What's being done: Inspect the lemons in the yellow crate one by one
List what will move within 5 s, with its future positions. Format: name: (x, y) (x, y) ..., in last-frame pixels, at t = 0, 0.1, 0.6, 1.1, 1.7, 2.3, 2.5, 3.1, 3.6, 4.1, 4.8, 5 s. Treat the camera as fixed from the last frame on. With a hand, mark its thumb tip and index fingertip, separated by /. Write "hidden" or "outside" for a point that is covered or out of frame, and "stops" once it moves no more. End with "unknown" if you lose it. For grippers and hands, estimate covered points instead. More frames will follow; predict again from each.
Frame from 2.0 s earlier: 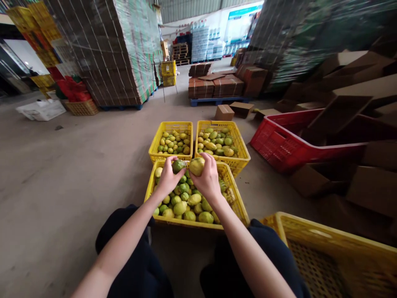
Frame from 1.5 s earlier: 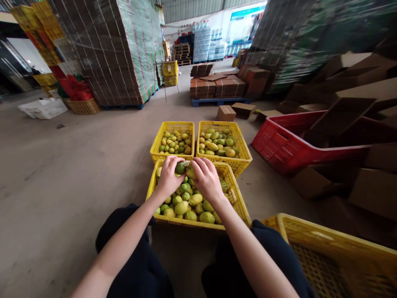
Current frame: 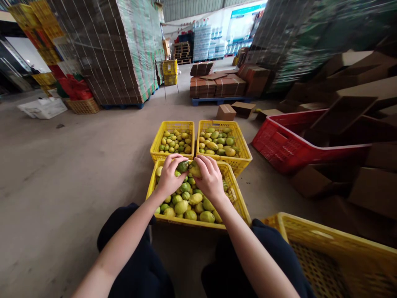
small dark green lemon: (182, 166) (183, 166) (182, 163) (183, 164) (171, 169) (173, 171) (173, 172) (173, 171) (175, 168) (173, 171) stops
large yellow-green lemon: (195, 170) (196, 169) (197, 168) (200, 166) (207, 170) (209, 172) (209, 172) (206, 172) (202, 174) (204, 173) stops
left hand: (187, 170)/(188, 160) (189, 170)/(188, 160) (187, 166)/(183, 154) (182, 161)/(180, 156) (172, 157)/(175, 160) (174, 163)/(177, 164) (173, 163)/(176, 164) (171, 160)/(175, 162) (171, 159)/(177, 159) (174, 161)/(176, 161) stops
right hand: (196, 171)/(192, 157) (196, 170)/(194, 156) (195, 170)/(195, 155) (192, 169)/(205, 161) (210, 159)/(204, 158) (211, 161)/(205, 160) (211, 161)/(206, 161) (207, 161)/(201, 162) (203, 165)/(198, 164) (204, 161)/(200, 162) (205, 163)/(200, 163) (206, 164)/(203, 164)

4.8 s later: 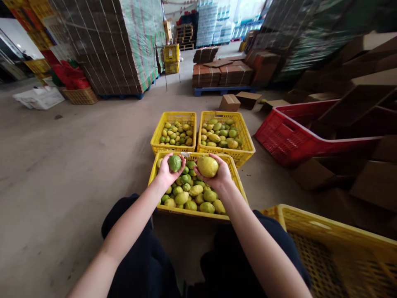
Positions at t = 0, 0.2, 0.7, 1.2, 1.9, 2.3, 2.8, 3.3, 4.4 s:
small dark green lemon: (174, 163) (176, 164) (177, 165) (176, 162) (177, 161) (180, 161) (177, 155) (188, 155) (179, 148)
large yellow-green lemon: (208, 166) (208, 167) (206, 165) (209, 164) (203, 164) (204, 164) (205, 163) (207, 153) (214, 153)
left hand: (173, 154)/(177, 153) (174, 154)/(178, 154) (176, 154)/(180, 155) (176, 152)/(176, 153) (175, 156)/(182, 155) (175, 155)/(185, 155) (181, 152)/(173, 150) (195, 161)/(192, 149) (179, 150)/(173, 145)
right hand: (208, 155)/(203, 155) (209, 156)/(206, 156) (209, 157)/(206, 156) (210, 152)/(209, 153) (206, 156)/(201, 155) (207, 156)/(200, 154) (207, 155)/(208, 155) (199, 159)/(210, 143) (211, 152)/(216, 144)

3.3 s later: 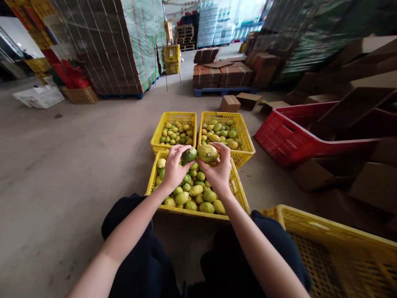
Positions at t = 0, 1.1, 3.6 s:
small dark green lemon: (189, 155) (180, 148) hidden
left hand: (196, 161)/(193, 149) (180, 150)/(174, 145) (171, 177)/(168, 174)
right hand: (200, 159)/(210, 143) (211, 152)/(217, 144) (209, 177)/(211, 174)

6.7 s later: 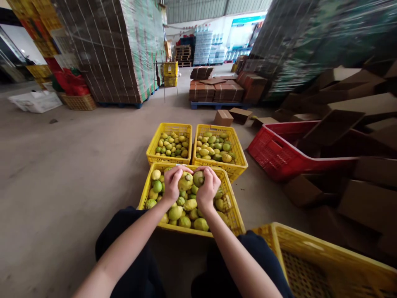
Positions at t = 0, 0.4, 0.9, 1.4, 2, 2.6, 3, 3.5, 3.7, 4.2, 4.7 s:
large speckled yellow lemon: (185, 180) (179, 180) (173, 175) (171, 169) (174, 173) (175, 173) (176, 176) (176, 179) (177, 181) (184, 180) (187, 180)
small light green lemon: (198, 178) (192, 178) (196, 177) (194, 175) (194, 175) (193, 175) (192, 172) (183, 172) (179, 172) (169, 171) (171, 172)
left hand: (181, 169)/(193, 175) (176, 169)/(183, 175) (169, 166)/(175, 162) (165, 163)/(172, 162) (169, 167)/(179, 167) (169, 167)/(181, 169) (171, 163)/(178, 166) (172, 165)/(180, 166) (173, 164)/(180, 161) (164, 158)/(174, 161) (168, 161)/(178, 167)
right hand: (206, 169)/(196, 173) (197, 168)/(190, 174) (195, 170)/(196, 167) (196, 169)/(193, 165) (197, 168)/(192, 167) (196, 170)/(190, 168) (191, 167)/(193, 164) (166, 186)/(174, 167) (168, 187)/(173, 168) (180, 185)/(181, 170) (181, 186)/(182, 170)

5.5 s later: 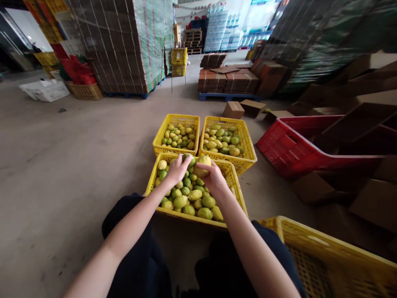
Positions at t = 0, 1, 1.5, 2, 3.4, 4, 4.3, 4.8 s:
large speckled yellow lemon: (203, 166) (206, 165) (207, 164) (209, 166) (199, 175) (199, 173) (198, 173) (200, 170)
small light green lemon: (189, 161) (192, 159) (188, 158) (178, 165) (185, 172) (185, 169) (185, 170) (180, 167)
left hand: (187, 155)/(186, 156) (188, 153)/(192, 157) (181, 155)/(190, 152) (180, 151)/(181, 159) (180, 157)/(195, 158) (181, 156)/(195, 158) (179, 157)/(193, 162) (174, 158)/(179, 158)
right hand: (196, 164)/(201, 159) (209, 156)/(203, 159) (213, 159)/(205, 155) (212, 153)/(204, 156) (206, 167)/(195, 165) (206, 165)/(196, 163) (205, 166)/(195, 162) (208, 159)/(200, 159)

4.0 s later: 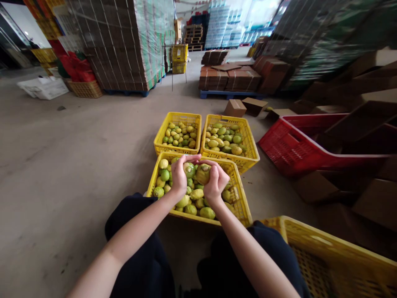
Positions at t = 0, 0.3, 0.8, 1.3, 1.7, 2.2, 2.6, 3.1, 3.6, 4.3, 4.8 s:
large speckled yellow lemon: (203, 174) (203, 173) (203, 170) (209, 167) (211, 167) (211, 167) (209, 170) (208, 171) (203, 171) (209, 168) (210, 167)
small light green lemon: (189, 170) (189, 170) (183, 167) (180, 160) (183, 164) (185, 164) (185, 163) (185, 165) (181, 165) (185, 166) (187, 161)
left hand: (184, 156)/(199, 158) (183, 157)/(197, 163) (176, 157)/(182, 157) (179, 151)/(182, 151) (183, 157)/(186, 157) (185, 156)/(189, 155) (182, 155)/(190, 156) (180, 156)/(187, 156) (183, 158)/(185, 158) (187, 156)/(190, 159) (185, 153)/(192, 156)
right hand: (211, 165)/(200, 163) (210, 166)/(199, 163) (212, 159)/(204, 158) (212, 156)/(207, 156) (212, 159)/(206, 158) (214, 158)/(211, 159) (211, 160)/(208, 161) (212, 161)/(211, 162) (207, 160)/(202, 160) (211, 159)/(206, 157) (213, 162)/(211, 159)

